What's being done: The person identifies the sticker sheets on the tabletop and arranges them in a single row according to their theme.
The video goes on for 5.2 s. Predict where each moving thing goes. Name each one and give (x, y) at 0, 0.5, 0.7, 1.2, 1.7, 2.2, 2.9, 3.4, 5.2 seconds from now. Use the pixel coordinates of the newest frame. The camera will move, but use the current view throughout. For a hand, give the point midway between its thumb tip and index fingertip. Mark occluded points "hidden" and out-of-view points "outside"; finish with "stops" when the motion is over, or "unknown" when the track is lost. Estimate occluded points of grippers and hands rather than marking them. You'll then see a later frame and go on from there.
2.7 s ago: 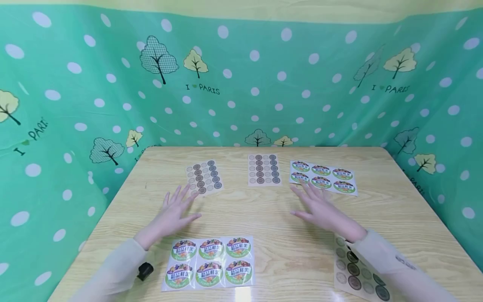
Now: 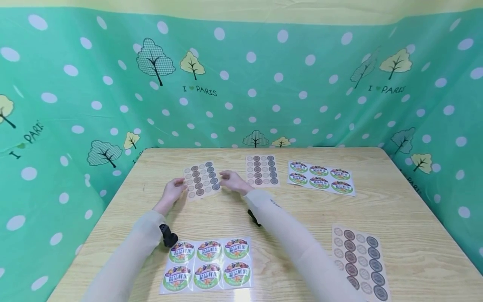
brown sheet of round stickers: (202, 180) (202, 180) (201, 180) (203, 180) (202, 182) (202, 185) (194, 191) (183, 198) (160, 212)
left hand: (181, 183) (183, 183) (182, 183) (180, 183) (179, 184) (179, 185) (170, 190) (158, 196) (141, 206)
right hand: (216, 179) (212, 181) (212, 181) (212, 179) (213, 179) (214, 181) (208, 188) (198, 195) (174, 214)

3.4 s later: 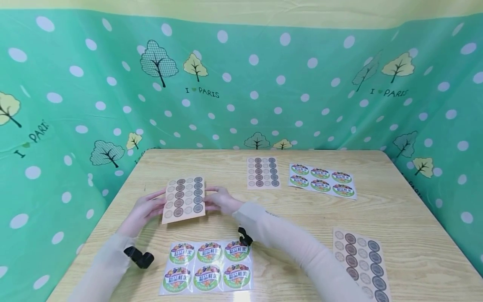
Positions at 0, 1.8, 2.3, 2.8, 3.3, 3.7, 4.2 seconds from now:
brown sheet of round stickers: (185, 199) (161, 212) stops
left hand: (160, 197) (143, 206) (140, 209) (139, 210) (136, 211) (136, 205) (152, 198)
right hand: (200, 196) (175, 214) (174, 216) (173, 218) (173, 218) (175, 216) (197, 209)

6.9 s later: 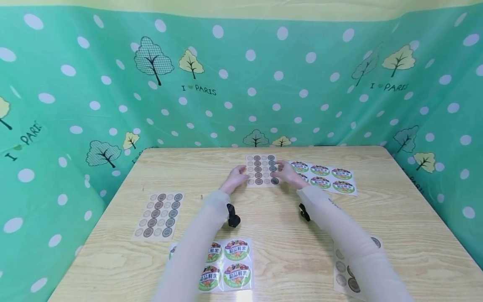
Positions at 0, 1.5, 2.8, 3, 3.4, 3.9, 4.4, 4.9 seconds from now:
brown sheet of round stickers: (263, 169) (261, 172) (251, 173) (248, 175) (237, 181) (220, 192) (208, 202) (199, 208)
left hand: (245, 171) (243, 168) (232, 171) (228, 174) (217, 180) (199, 192) (184, 201) (176, 207)
right hand: (272, 168) (272, 170) (267, 172) (263, 173) (253, 179) (238, 190) (225, 199) (215, 205)

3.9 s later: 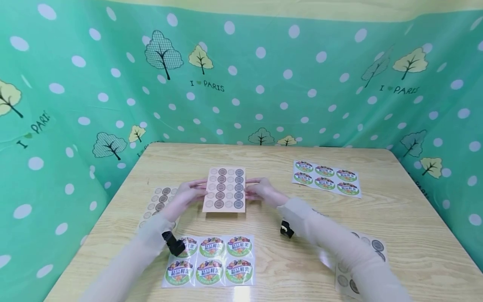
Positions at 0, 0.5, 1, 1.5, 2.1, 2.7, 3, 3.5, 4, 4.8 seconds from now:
brown sheet of round stickers: (226, 189) (213, 198) (204, 204) (202, 208) stops
left hand: (204, 188) (189, 196) (181, 203) (181, 207) (180, 208) (182, 203) (193, 201) (218, 198) (248, 197) (283, 206)
right hand: (243, 188) (229, 196) (220, 201) (218, 203) (219, 204) (223, 206) (234, 204) (263, 206) (297, 208) (337, 215)

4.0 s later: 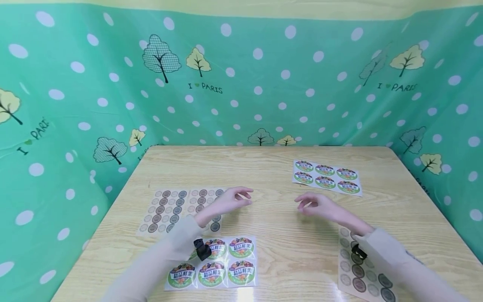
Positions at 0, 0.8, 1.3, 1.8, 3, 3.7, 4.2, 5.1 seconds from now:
left hand: (249, 198) (283, 207) (303, 215) (329, 226) (344, 234) stops
right hand: (297, 207) (337, 214) (353, 221) (364, 230) (378, 244) stops

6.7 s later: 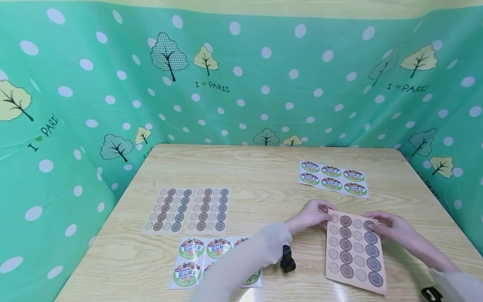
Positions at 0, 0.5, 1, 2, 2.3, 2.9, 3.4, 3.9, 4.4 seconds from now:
brown sheet of round stickers: (354, 249) (337, 238) (321, 228) (287, 211) (277, 208) (260, 206) (254, 206) (250, 208) (250, 210)
left hand: (335, 217) (320, 206) (304, 198) (270, 185) (261, 183) (246, 182) (239, 183) (235, 185) (234, 188)
right hand: (365, 223) (349, 213) (333, 204) (297, 189) (287, 186) (270, 185) (264, 184) (260, 188) (259, 190)

